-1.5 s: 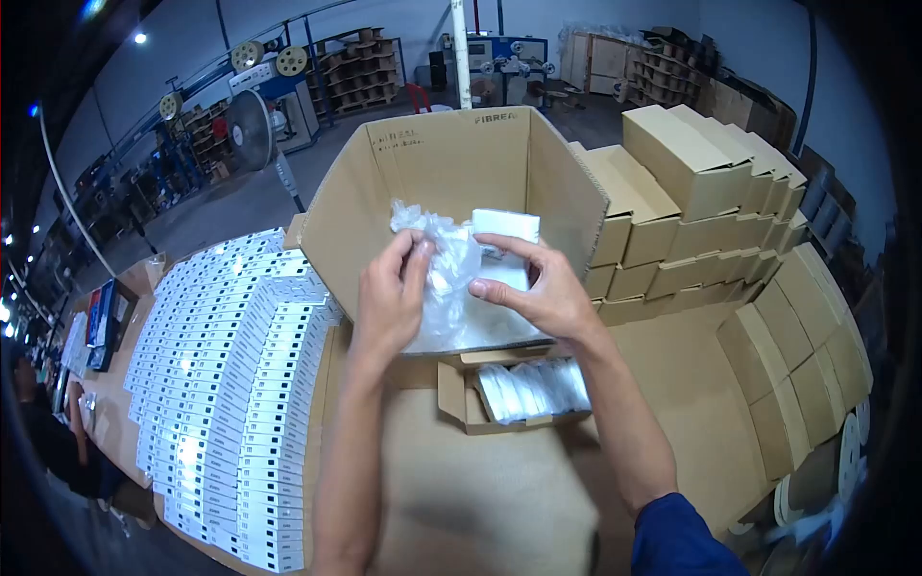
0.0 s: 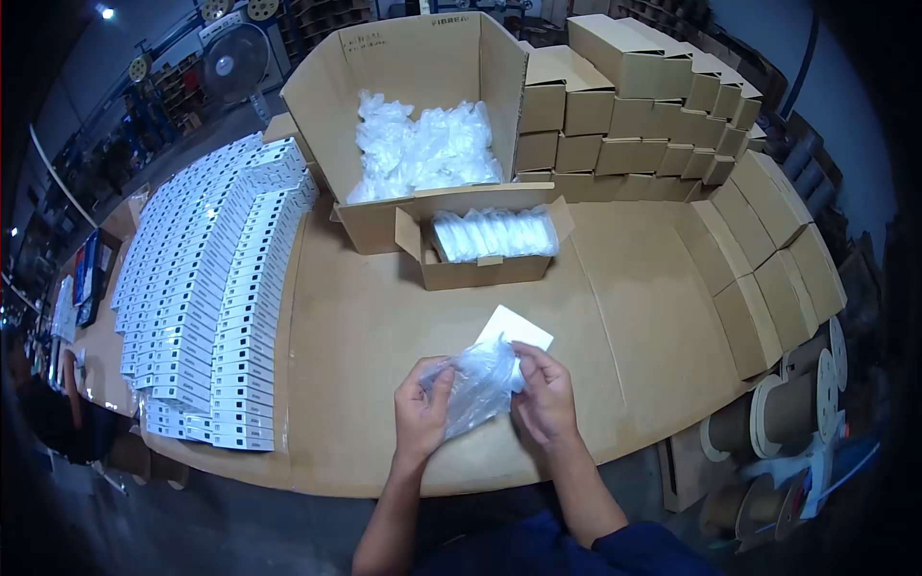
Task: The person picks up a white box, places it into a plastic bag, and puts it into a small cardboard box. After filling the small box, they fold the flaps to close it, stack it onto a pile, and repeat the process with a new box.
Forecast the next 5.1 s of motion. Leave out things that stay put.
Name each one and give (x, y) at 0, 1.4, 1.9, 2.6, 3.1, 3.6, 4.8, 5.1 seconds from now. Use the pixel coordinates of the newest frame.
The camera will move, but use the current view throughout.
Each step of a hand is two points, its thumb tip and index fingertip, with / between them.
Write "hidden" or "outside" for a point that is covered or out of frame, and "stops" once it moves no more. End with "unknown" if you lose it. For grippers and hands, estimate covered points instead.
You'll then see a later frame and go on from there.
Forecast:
small white box: (511, 341) (505, 365) (544, 337) (482, 340) (462, 365) (457, 369) (466, 372) (466, 380)
clear plastic bag: (475, 384) (461, 387) (457, 378) (484, 391) (465, 393) (461, 376) stops
left hand: (450, 369)/(458, 368) (426, 351)/(395, 320) (476, 399)/(457, 368) (487, 408)/(466, 368) (433, 380)/(446, 362) (410, 371)/(427, 346) (429, 360)/(447, 360) (418, 364)/(430, 357)
right hand: (519, 362)/(507, 350) (499, 391)/(498, 390) (550, 360)/(533, 345) (553, 361)/(490, 335) (501, 375)/(480, 322) (499, 367)/(499, 356) (493, 387)/(484, 372) (483, 393)/(479, 369)

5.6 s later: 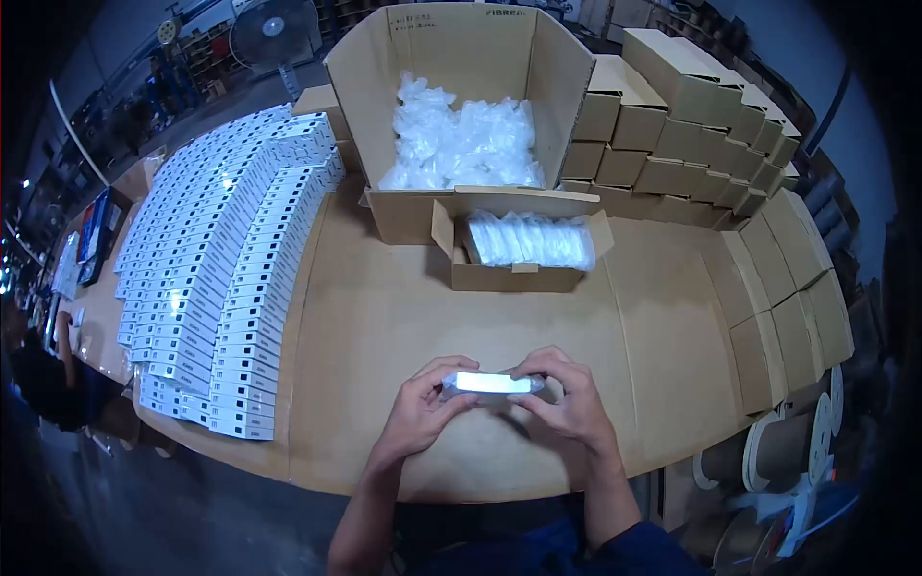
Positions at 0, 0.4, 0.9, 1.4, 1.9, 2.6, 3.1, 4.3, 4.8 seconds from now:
small white box: (491, 383) (470, 322) (463, 215) (457, 221) (457, 232) hidden hidden hidden hidden
clear plastic bag: (491, 384) (467, 322) (462, 214) (458, 218) (459, 231) hidden hidden hidden hidden
small white box: hidden hidden hidden hidden hidden hidden (305, 135) (476, 100) (497, 98)
left hand: (472, 400)/(477, 377) (437, 336)/(424, 285) (414, 269)/(419, 233) (409, 268)/(415, 237) (407, 271)/(414, 239) (284, 160)/(274, 133) (281, 157)/(290, 138) (411, 154)/(429, 137) (437, 138)/(433, 140)
right hand: (514, 398)/(514, 375) (506, 341)/(510, 323) (475, 242)/(483, 223) (456, 244)/(465, 232) (444, 288)/(458, 246) (319, 194)/(312, 153) (317, 153)/(315, 118) (473, 123)/(456, 122) (487, 125)/(479, 112)

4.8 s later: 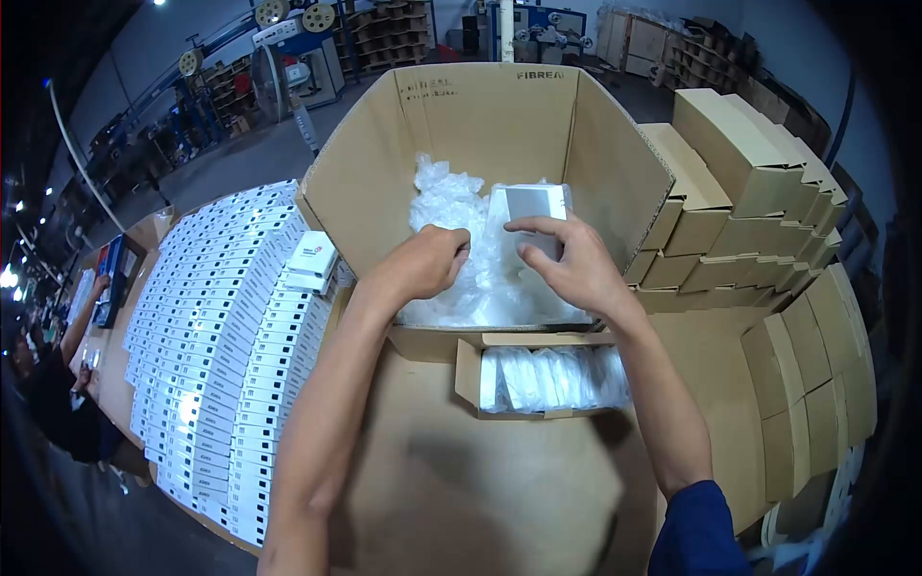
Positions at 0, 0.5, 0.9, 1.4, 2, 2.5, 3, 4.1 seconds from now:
small white box: (536, 213) (515, 209) (556, 167) (532, 163) (560, 339) (548, 511) (543, 550) (566, 540)
clear plastic bag: (473, 266) (472, 220) (457, 202) (487, 205) (488, 367) (501, 534) outside (497, 544)
left hand: (462, 255)/(457, 255) (443, 182)/(439, 183) (414, 147)/(414, 144) (443, 159)/(436, 170) (475, 360)/(461, 355) (464, 536)/(477, 525) outside (450, 574)/(403, 529)
right hand: (524, 254)/(513, 230) (504, 249)/(511, 230) (501, 226)/(529, 172) (524, 175)/(528, 200) (522, 431)/(531, 341) (526, 540)/(521, 529) (531, 573)/(529, 571) (538, 565)/(540, 563)

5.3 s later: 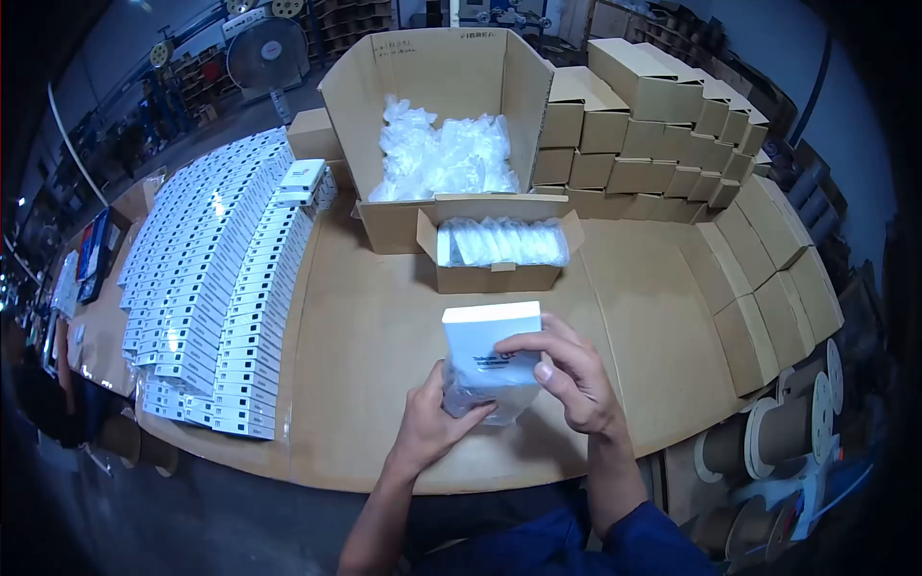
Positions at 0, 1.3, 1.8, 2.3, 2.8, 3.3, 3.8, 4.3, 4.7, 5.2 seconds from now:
small white box: (493, 343) (480, 384) (483, 385) (476, 384) (478, 378) (463, 252) (455, 231) (457, 236) hidden hidden
clear plastic bag: (488, 392) (478, 382) (478, 379) (471, 378) (476, 379) (463, 250) (455, 228) (458, 233) hidden hidden
left hand: (494, 404)/(471, 364) (428, 369)/(454, 346) (446, 372)/(461, 370) (428, 367)/(440, 352) (464, 391)/(466, 377) (421, 300)/(402, 242) (417, 286)/(413, 250) (415, 282)/(414, 249) (419, 277)/(415, 247) (432, 250)/(423, 260)
right hand: (536, 375)/(503, 348) (523, 361)/(521, 358) (528, 360)/(531, 346) (493, 393)/(487, 370) (496, 388)/(495, 360) (491, 281)/(496, 268) (460, 258)/(467, 229) (449, 258)/(460, 245) (430, 278)/(458, 236) (570, 228)/(575, 238)

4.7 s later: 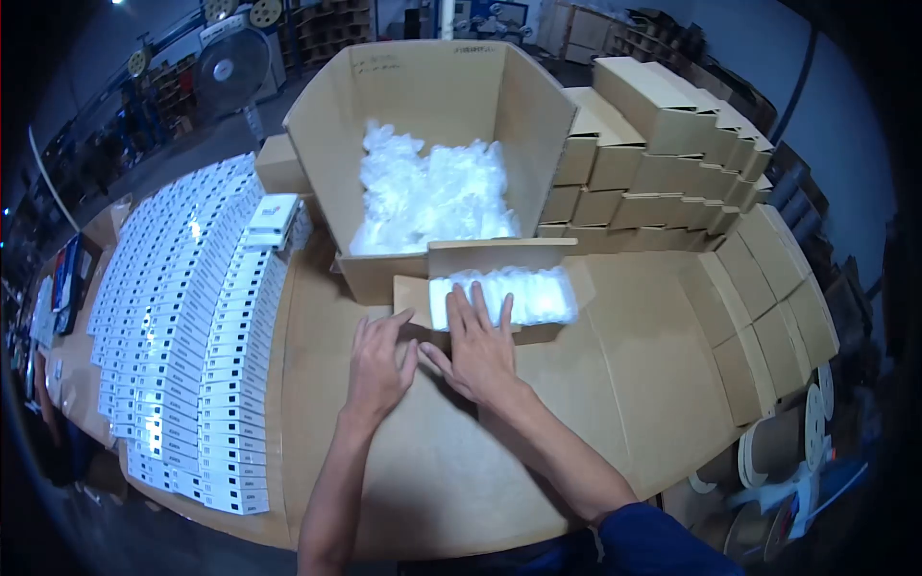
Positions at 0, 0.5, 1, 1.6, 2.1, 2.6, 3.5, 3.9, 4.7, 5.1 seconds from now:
small cardboard box with lid: (501, 304) (499, 309) (501, 377) (495, 396) stops
left hand: (414, 345)/(408, 311) (426, 312)/(416, 320) (422, 363)/(413, 334) (418, 376)/(422, 351) (488, 451)/(428, 348) (497, 427)/(421, 337) (466, 435)/(450, 416) (470, 450)/(472, 427) (471, 444)/(485, 424) (491, 449)/(483, 444)
right hand: (426, 345)/(455, 294) (579, 281)/(581, 288) (595, 350)/(585, 354) (541, 434)/(564, 361) (527, 436)/(556, 373) (515, 423)/(557, 372) (520, 451)/(529, 437) (534, 445)/(540, 436) (525, 444)/(529, 427) (522, 438)/(527, 437)

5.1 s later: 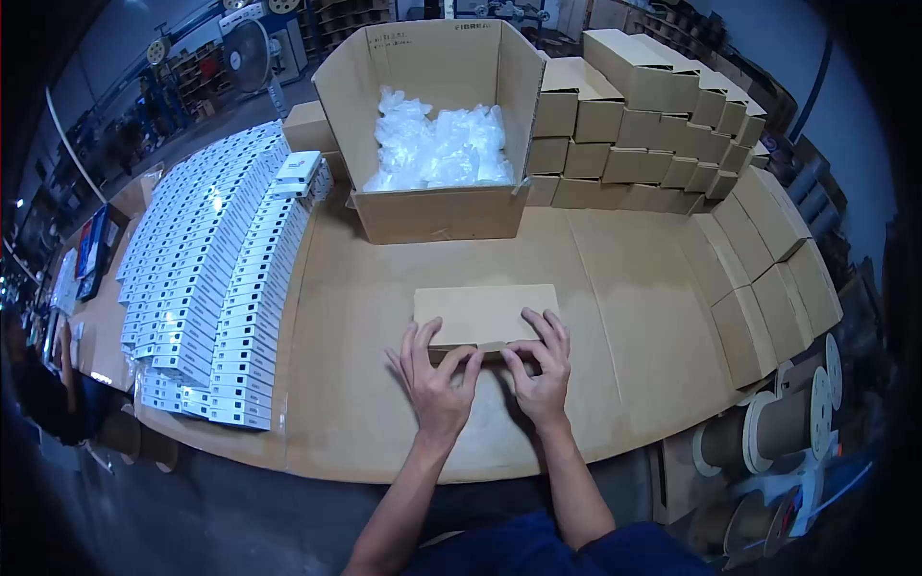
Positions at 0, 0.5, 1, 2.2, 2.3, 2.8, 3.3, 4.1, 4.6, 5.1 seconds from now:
small cardboard box with lid: (486, 321) (485, 320) (485, 320) (592, 310) (663, 300) (819, 265) (824, 298) (827, 263) stops
left hand: (476, 359)/(469, 354) (477, 353)/(468, 355) (479, 356)/(466, 346) (547, 320)/(541, 279) (624, 296)/(628, 248) (808, 258)/(822, 241) (780, 221)/(783, 205) (770, 228)/(773, 192) (779, 256)/(793, 218) (774, 194)/(749, 162)
right hand: (506, 352)/(511, 351) (507, 351)/(515, 353) (504, 355)/(519, 348) (627, 356)/(672, 308) (684, 352)/(730, 311) (824, 328)/(847, 323) (822, 336)/(842, 331) (844, 247)/(853, 248) (802, 222)/(803, 229) (803, 227)/(796, 227)

